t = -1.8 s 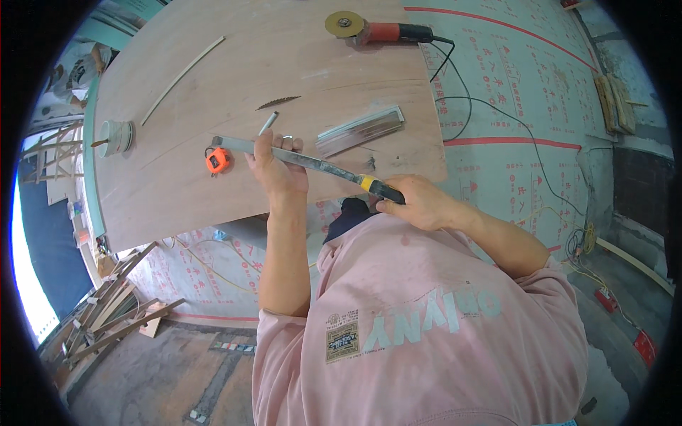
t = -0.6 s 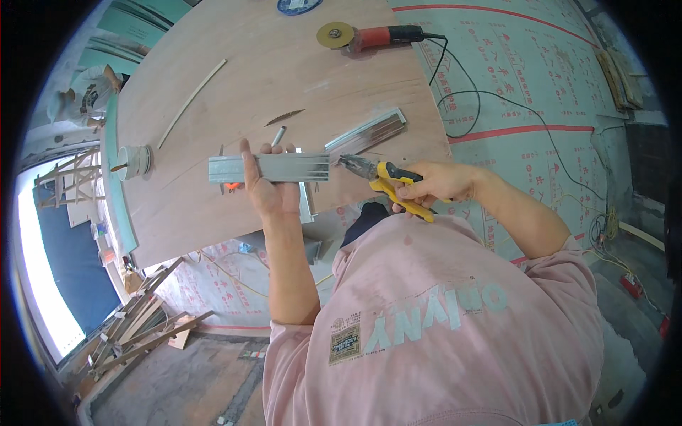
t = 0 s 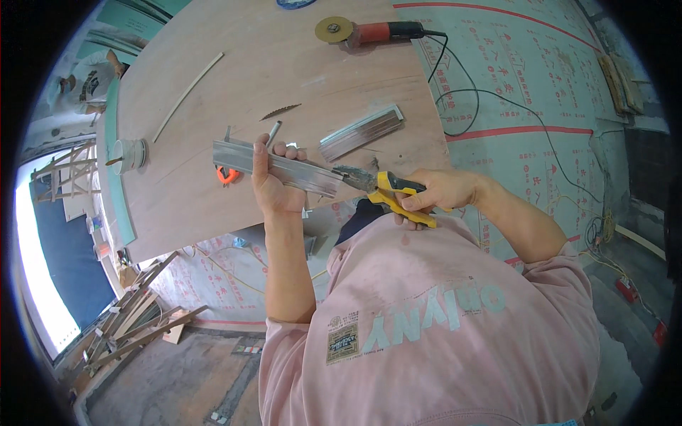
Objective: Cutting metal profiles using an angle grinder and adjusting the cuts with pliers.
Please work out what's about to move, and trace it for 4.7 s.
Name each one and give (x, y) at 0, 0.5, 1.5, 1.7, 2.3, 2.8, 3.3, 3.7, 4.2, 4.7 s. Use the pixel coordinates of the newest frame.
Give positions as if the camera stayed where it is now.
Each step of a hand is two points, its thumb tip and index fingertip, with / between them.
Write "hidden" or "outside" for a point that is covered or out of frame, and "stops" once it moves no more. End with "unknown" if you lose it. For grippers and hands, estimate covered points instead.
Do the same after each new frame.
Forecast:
yellow and black pliers: (382, 190) (382, 199) (375, 181) (374, 181) (388, 181) (374, 178) (371, 183) (371, 169) (413, 163) (421, 167)
short silver metal channel: (277, 168) (280, 170) (276, 169) (277, 169) (287, 169) (290, 159) (297, 161) (287, 165) (276, 175) (275, 184)
left hand: (255, 146)/(265, 137) (269, 143)/(279, 134) (275, 142)/(304, 124) (278, 140)/(306, 124) (296, 138)/(316, 128) (319, 135)/(309, 122) (326, 134)/(313, 132) (303, 150)/(302, 145) (295, 166)/(270, 151) (359, 143)/(352, 128)
right hand: (398, 206)/(394, 212) (392, 215)/(405, 224) (411, 172)/(387, 168) (411, 172)/(395, 168) (417, 176)/(408, 168) (410, 165)/(400, 157) (402, 173)/(400, 170) (399, 170)/(390, 156) (423, 181)/(424, 165) (427, 187)/(427, 172)

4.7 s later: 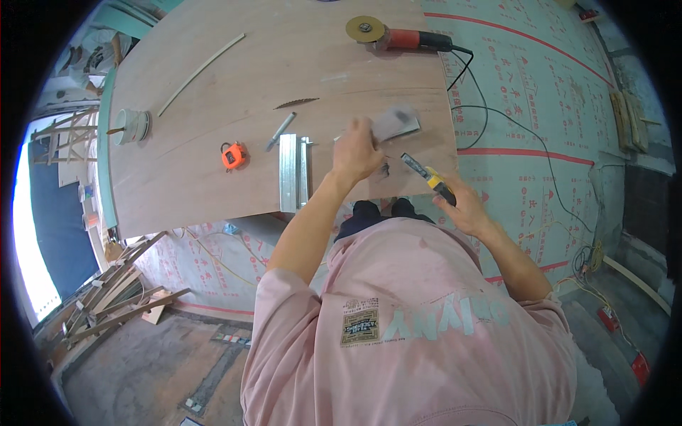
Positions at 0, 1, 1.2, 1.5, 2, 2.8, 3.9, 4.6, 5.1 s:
yellow and black pliers: (430, 179) (390, 188) (391, 189) (389, 188) (389, 187) (390, 189) (380, 197) (379, 191) (374, 200)
short silver metal channel: (377, 129) (295, 141) (296, 141) (294, 139) (292, 141) (296, 144) (329, 145) (270, 167) (261, 176)
left hand: (372, 146)/(366, 130) (308, 125)/(302, 128) (310, 125)/(304, 128) (308, 124)/(303, 128) (311, 127)/(304, 128) (290, 118)/(283, 121) (351, 148)/(333, 132) (227, 149)/(234, 132) (217, 162)/(227, 139)
right hand: (435, 199)/(436, 184) (401, 217)/(406, 212) (400, 216)/(406, 212) (399, 215)/(405, 213) (398, 215)/(405, 212) (399, 216)/(406, 213) (397, 217)/(406, 215) (395, 217)/(398, 214) (394, 229)/(398, 216)

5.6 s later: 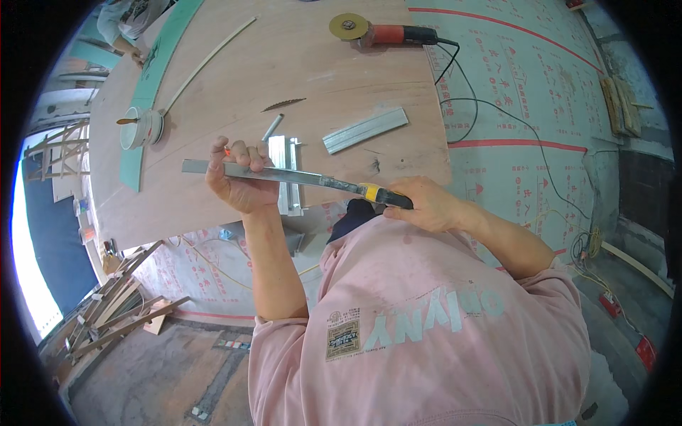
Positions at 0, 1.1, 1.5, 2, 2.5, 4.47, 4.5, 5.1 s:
yellow and black pliers: (369, 193) (390, 158) (374, 181) (373, 184) (377, 188) (369, 190) (369, 190) (387, 186)
short silver metal channel: (254, 171) (285, 150) (266, 143) (265, 149) (263, 152) (260, 170) (260, 170) (269, 155)
left hand: (212, 161)/(222, 139) (289, 131)/(276, 132) (265, 117)/(256, 123) (269, 122)/(259, 126) (284, 124)/(264, 126) (219, 162)/(230, 134) (219, 163)/(231, 134) (286, 153)/(265, 146)
right hand: (387, 216)/(391, 205) (408, 178)/(407, 175) (388, 208)/(389, 208) (385, 213)/(393, 212) (385, 210)/(389, 204) (387, 212)/(389, 201) (387, 211)/(389, 201) (403, 207)/(409, 201)

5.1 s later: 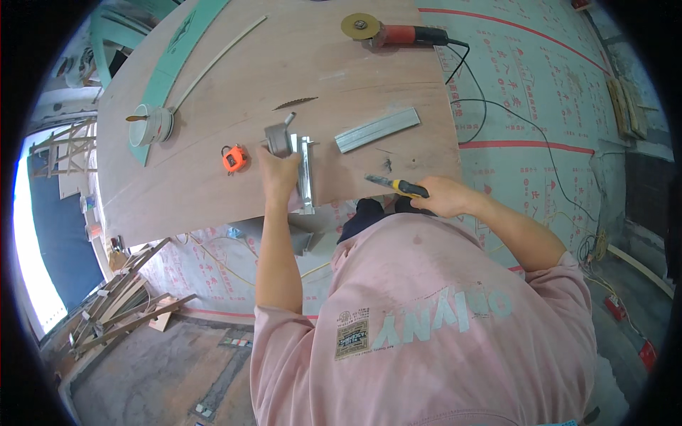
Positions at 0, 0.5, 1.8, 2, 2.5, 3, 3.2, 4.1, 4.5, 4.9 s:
yellow and black pliers: (397, 186) (413, 180) (401, 183) (401, 182) (400, 184) (400, 185) (399, 185) (400, 182) (389, 180) (386, 188)
short silver metal channel: (281, 154) (291, 176) stops
short silver metal channel: (377, 130) (383, 125) (312, 124) (308, 128) (303, 131) (304, 132) (304, 132) (288, 134) (284, 151) (287, 153)
left hand: (297, 153)/(275, 146) (358, 147)/(349, 124) (308, 112)/(300, 117) (307, 113)/(299, 120) (308, 117)/(299, 124) (306, 117)/(299, 124) (307, 118)/(300, 125) (275, 118)/(272, 110) (251, 134)/(253, 120) (249, 143)/(254, 119)

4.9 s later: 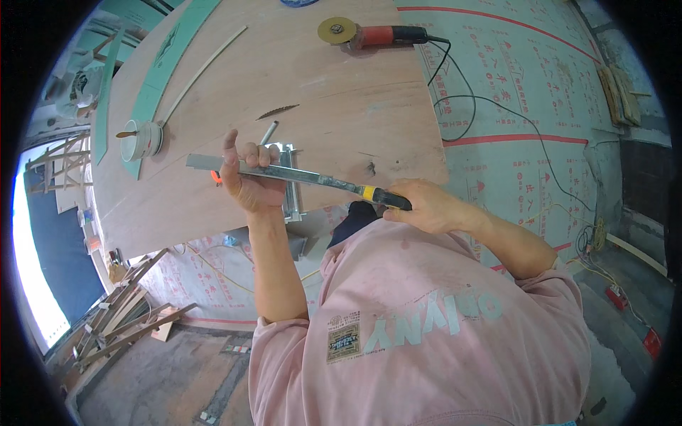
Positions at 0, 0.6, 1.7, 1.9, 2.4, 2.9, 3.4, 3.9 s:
yellow and black pliers: (367, 193) (376, 183) (371, 188) (372, 189) (367, 186) (372, 183) (381, 181) (360, 186)
short silver metal channel: (256, 169) (262, 169) (268, 147) (268, 149) (267, 148) (268, 138) (238, 141) (254, 167)
left hand: (228, 157)/(232, 132) (258, 161)/(251, 136) (255, 123)/(249, 133) (252, 126)/(249, 138) (260, 124)/(255, 133) (283, 120)/(260, 117) (239, 131)/(235, 121) (223, 155)/(231, 132)
right hand: (387, 218)/(388, 205) (388, 197)/(392, 192) (387, 216)/(386, 214) (386, 216)/(388, 215) (379, 215)/(390, 212) (380, 204)/(397, 206) (392, 205)/(393, 205) (378, 212)/(384, 207)

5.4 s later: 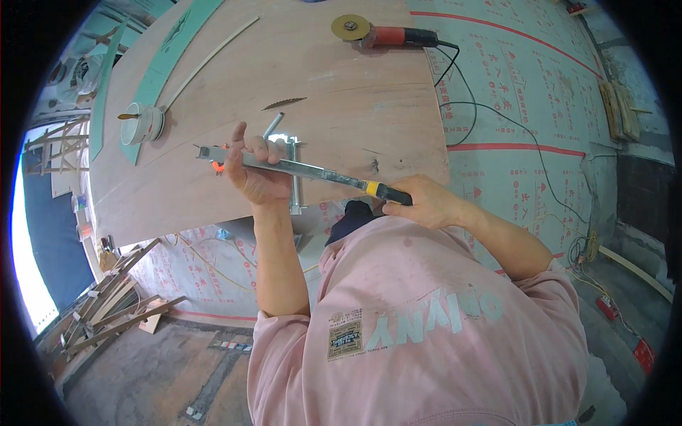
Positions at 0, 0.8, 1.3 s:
yellow and black pliers: (371, 189) (377, 197) (399, 153)
short silver metal channel: (266, 162) (332, 139) (291, 173)
left hand: (232, 152)/(244, 123) (342, 157)/(317, 128) (293, 169)/(265, 158)
right hand: (386, 210)/(392, 204) (399, 212)/(402, 206) (406, 174)/(418, 175)

